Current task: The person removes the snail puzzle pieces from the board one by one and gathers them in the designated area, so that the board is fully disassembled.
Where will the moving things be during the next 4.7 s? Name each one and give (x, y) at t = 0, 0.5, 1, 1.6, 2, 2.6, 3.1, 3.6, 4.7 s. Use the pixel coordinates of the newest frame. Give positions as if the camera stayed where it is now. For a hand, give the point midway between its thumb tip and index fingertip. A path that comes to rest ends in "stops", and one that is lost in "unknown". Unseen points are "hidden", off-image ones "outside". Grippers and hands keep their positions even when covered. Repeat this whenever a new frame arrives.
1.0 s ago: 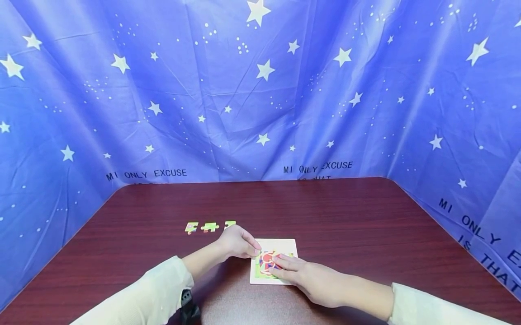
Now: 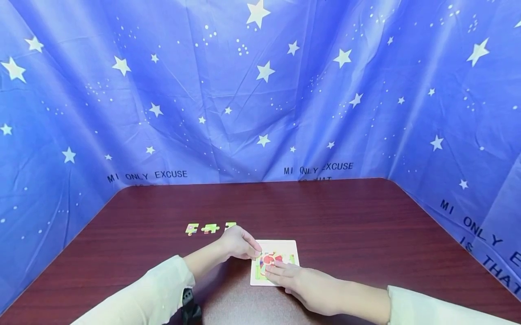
green and red edge puzzle piece: (265, 259) (262, 256) (242, 255) (209, 252) (189, 249) (187, 245) (188, 243) (188, 243) hidden
left hand: (263, 256) (261, 252) (241, 251) (208, 249) (188, 247) (184, 242) (185, 241) (184, 241) (231, 232)

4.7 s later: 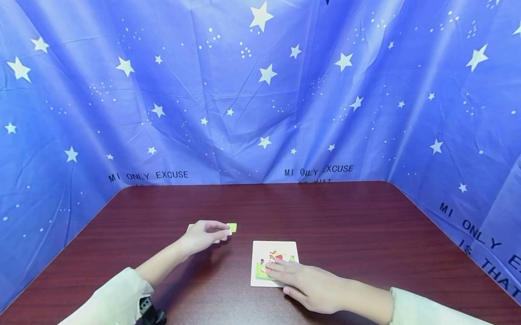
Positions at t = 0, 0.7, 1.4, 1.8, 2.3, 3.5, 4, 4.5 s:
red and orange center puzzle piece: (276, 258) (276, 258) (273, 260) (274, 259) (274, 259) (274, 259) (267, 256) (243, 257)
left hand: (232, 233) (268, 245) (277, 252) (277, 253) (278, 255) (276, 255) (269, 250) (246, 248)
right hand: (278, 283) (289, 285) stops

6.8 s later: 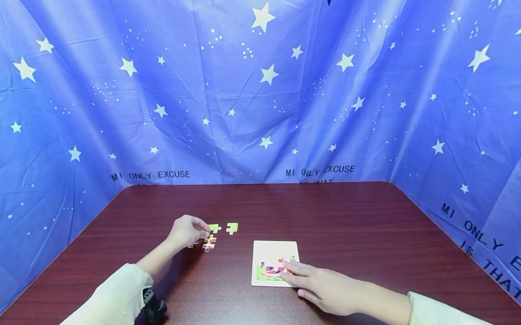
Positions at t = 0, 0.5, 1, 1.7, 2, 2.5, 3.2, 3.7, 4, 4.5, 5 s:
pale pink and green edge puzzle piece: (288, 259) (288, 259) (288, 259) (287, 259) (287, 259) (287, 258) (282, 250) (261, 248) (246, 246) (233, 244) (231, 241)
left hand: (211, 235) (233, 235) (269, 247) (289, 258) (291, 257) (288, 259) (283, 251) (261, 247) (246, 245) (231, 243) (230, 237)

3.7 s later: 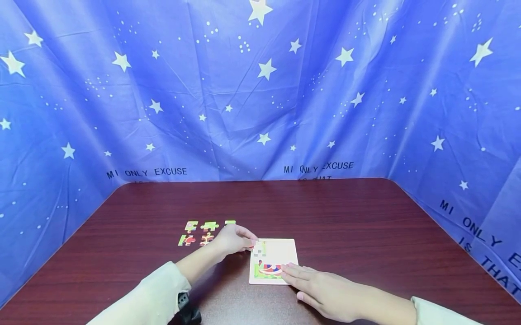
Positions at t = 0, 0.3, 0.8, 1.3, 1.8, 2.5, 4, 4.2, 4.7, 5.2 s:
pale pink and green edge puzzle piece: (259, 246) (244, 245) (231, 244) stops
left hand: (259, 245) (244, 243) (229, 241) (228, 236) (227, 236) (228, 237) (261, 273) (260, 274) (264, 268) (254, 265)

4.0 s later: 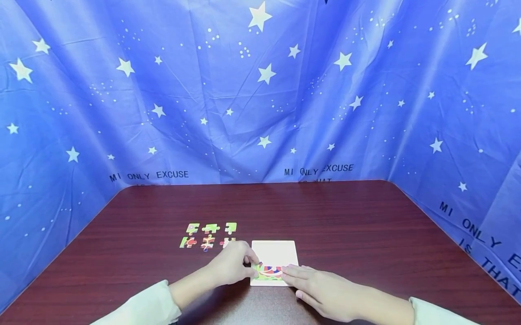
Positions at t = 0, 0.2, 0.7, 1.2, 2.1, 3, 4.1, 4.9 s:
green corner puzzle piece: (261, 273) (262, 272) (261, 271) (253, 270) (214, 268) (182, 262) stops
left hand: (261, 274) (261, 275) (265, 269) (255, 266) (214, 265) (182, 261) (180, 257) (221, 246)

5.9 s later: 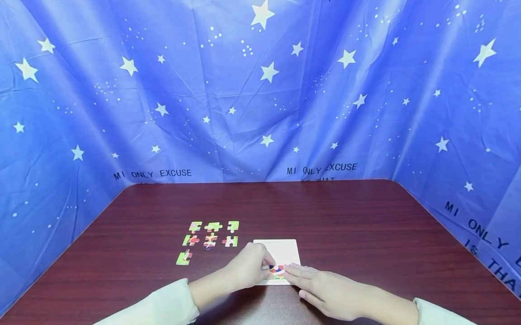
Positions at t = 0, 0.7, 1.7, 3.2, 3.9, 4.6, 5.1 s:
blue, red and green puzzle piece: (277, 272) (278, 273) (279, 273) (233, 263) (208, 250) (206, 258) (205, 258)
left hand: (278, 274) (274, 274) (276, 278) (230, 264) (204, 252) (198, 258) (198, 259)

